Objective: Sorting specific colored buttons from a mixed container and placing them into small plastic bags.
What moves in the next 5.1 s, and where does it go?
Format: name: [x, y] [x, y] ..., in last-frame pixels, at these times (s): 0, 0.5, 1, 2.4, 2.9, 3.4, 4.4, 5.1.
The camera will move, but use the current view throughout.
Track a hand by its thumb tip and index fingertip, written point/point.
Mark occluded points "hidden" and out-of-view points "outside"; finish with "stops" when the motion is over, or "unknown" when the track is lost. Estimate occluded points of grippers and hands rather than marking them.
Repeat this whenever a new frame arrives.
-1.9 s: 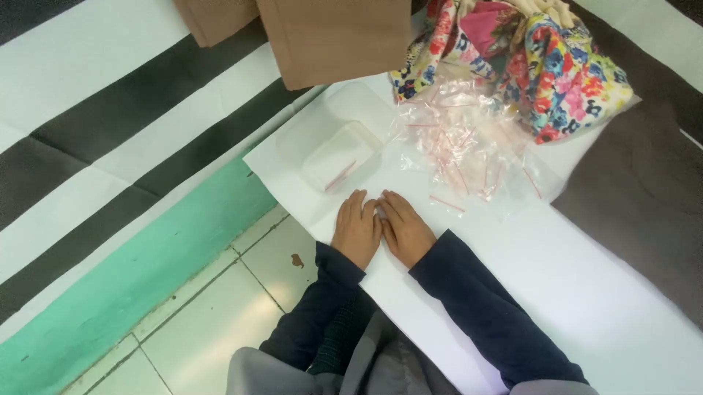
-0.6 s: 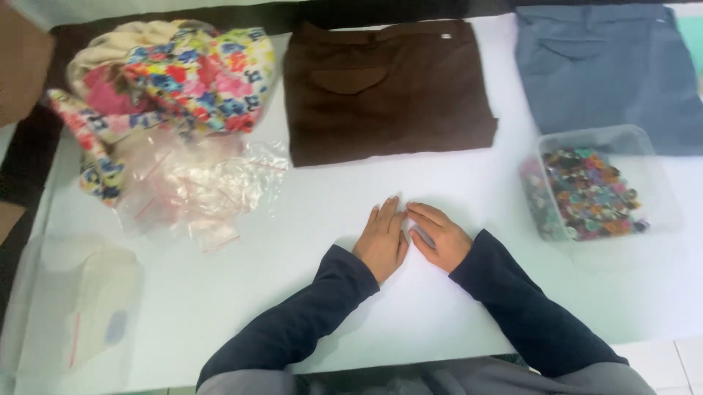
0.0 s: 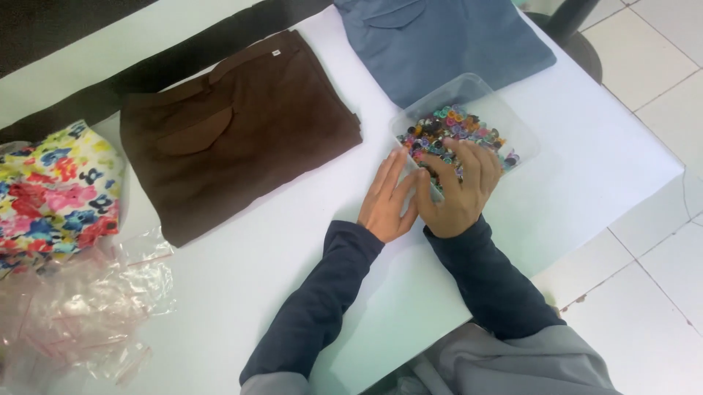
small pink button: hidden hidden hidden hidden hidden hidden [437, 128] [315, 210]
left hand: [419, 190]/[420, 168] [424, 139]/[422, 141] [432, 149]/[428, 134] [433, 137]/[431, 138] [434, 132]/[430, 130] [438, 148]/[439, 144] [435, 131]/[438, 122] [312, 214]/[311, 212]
right hand: [426, 165]/[425, 158] [422, 159]/[433, 125] [430, 165]/[438, 131] [459, 124]/[460, 113] [448, 151]/[450, 128] [460, 140]/[458, 129] [439, 127]/[442, 125] [318, 215]/[309, 209]

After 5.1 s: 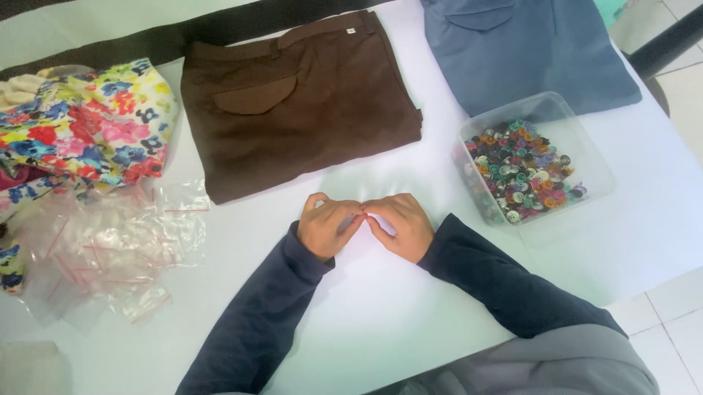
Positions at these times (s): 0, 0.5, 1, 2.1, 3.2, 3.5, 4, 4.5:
small pink button: [364, 212] [340, 203] stops
left hand: [359, 214]/[360, 213] [338, 208]/[334, 201] [341, 210]/[339, 200] [479, 158]/[487, 152] [463, 145]/[463, 150] [480, 146]/[481, 135] [478, 156]/[478, 150] [485, 150]/[492, 124]
right hand: [368, 217]/[361, 210] [346, 204]/[343, 200] [348, 209]/[344, 200] [481, 174]/[488, 181] [485, 156]/[486, 134] [502, 136]/[501, 127] [502, 166]/[511, 148] [494, 144]/[499, 123]

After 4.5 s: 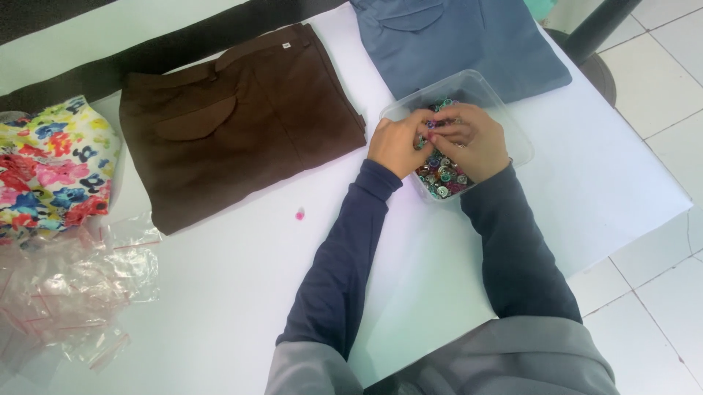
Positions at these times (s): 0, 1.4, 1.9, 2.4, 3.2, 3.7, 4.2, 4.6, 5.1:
small pink button: [429, 134] [303, 212] [304, 211] [307, 206] stops
left hand: [430, 144]/[432, 117] [298, 219]/[296, 212] [293, 214]/[295, 206] [294, 215]/[293, 208] [294, 214]/[294, 207] [294, 214]/[290, 204] [373, 210]/[376, 195] [448, 180]/[444, 159] [437, 151]/[436, 140]
right hand: [433, 137]/[434, 117] [308, 213]/[304, 210] [306, 213]/[302, 208] [308, 210]/[302, 204] [309, 207]/[303, 199] [312, 209]/[304, 196] [442, 140]/[426, 134] [463, 160]/[455, 148] [450, 144]/[448, 133]

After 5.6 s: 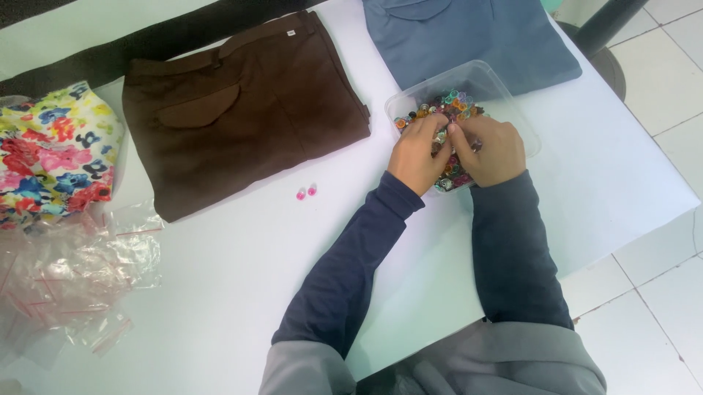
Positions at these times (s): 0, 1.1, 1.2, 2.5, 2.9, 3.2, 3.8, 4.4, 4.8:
small pink button: [301, 196] [301, 196] [301, 196] [301, 196] [293, 201] [288, 205] [291, 203] [294, 200] [297, 199]
small pink button: [450, 126] [331, 213] [328, 209] [323, 188] stops
left hand: [448, 139]/[447, 121] [328, 213]/[329, 210] [325, 212]/[325, 206] [306, 200]/[305, 193] [295, 202]/[292, 191] [289, 205]/[285, 192] [296, 205]/[292, 192] stops
right hand: [452, 126]/[454, 132] [330, 213]/[328, 208] [328, 209]/[326, 205] [322, 190]/[323, 186] stops

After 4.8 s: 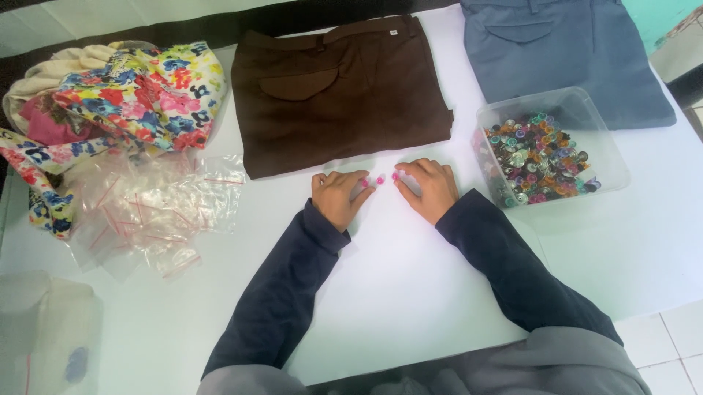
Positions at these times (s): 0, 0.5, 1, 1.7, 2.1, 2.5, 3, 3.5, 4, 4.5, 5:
small pink button: hidden hidden hidden hidden hidden hidden hidden hidden hidden [535, 145] [494, 165]
left hand: [370, 189]/[366, 174] [436, 188]/[434, 177] [520, 181]/[522, 168] [507, 166]/[504, 165] [515, 156]/[514, 150] [517, 148]/[524, 135] [500, 169]/[500, 174] [513, 165]/[513, 158] [499, 171]/[499, 171] [533, 153]/[538, 140] [501, 168]/[499, 165]
right hand: [396, 182]/[395, 170] [482, 159]/[486, 149] [534, 165]/[528, 150] [532, 171]/[525, 149] [537, 163]/[532, 146] [538, 154]/[532, 146] [522, 169]/[522, 159] [535, 155]/[526, 158] [523, 172]/[521, 164] [533, 144]/[536, 136] [498, 167]/[502, 158]

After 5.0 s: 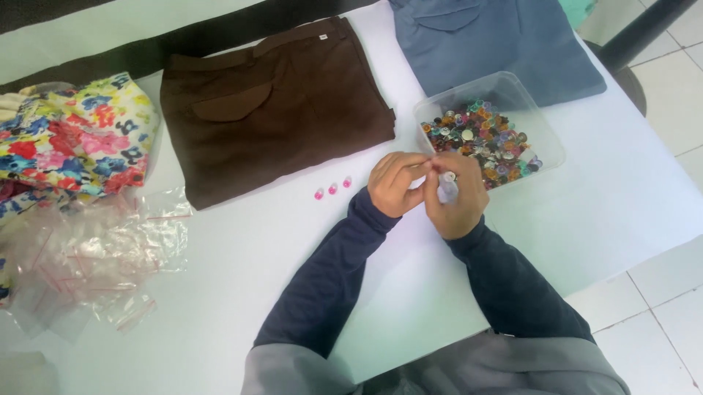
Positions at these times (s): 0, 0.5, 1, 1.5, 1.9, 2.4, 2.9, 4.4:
small pink button: [429, 165] [360, 189] [362, 181] [360, 180] [362, 180] [361, 181] hidden [360, 180]
left hand: [437, 166]/[434, 165] [345, 191]/[338, 178] [342, 190]/[339, 187] [344, 191]/[338, 183] [333, 194]/[328, 189] [333, 195]/[326, 186] [311, 203]/[307, 195] [325, 202]/[324, 186]
right hand: [433, 167]/[435, 158] [358, 190]/[354, 186] [360, 183]/[356, 180] [357, 183]/[354, 177] [359, 186]/[355, 178] [357, 187]/[354, 178] [346, 194]/[343, 179] [354, 191]/[349, 177]

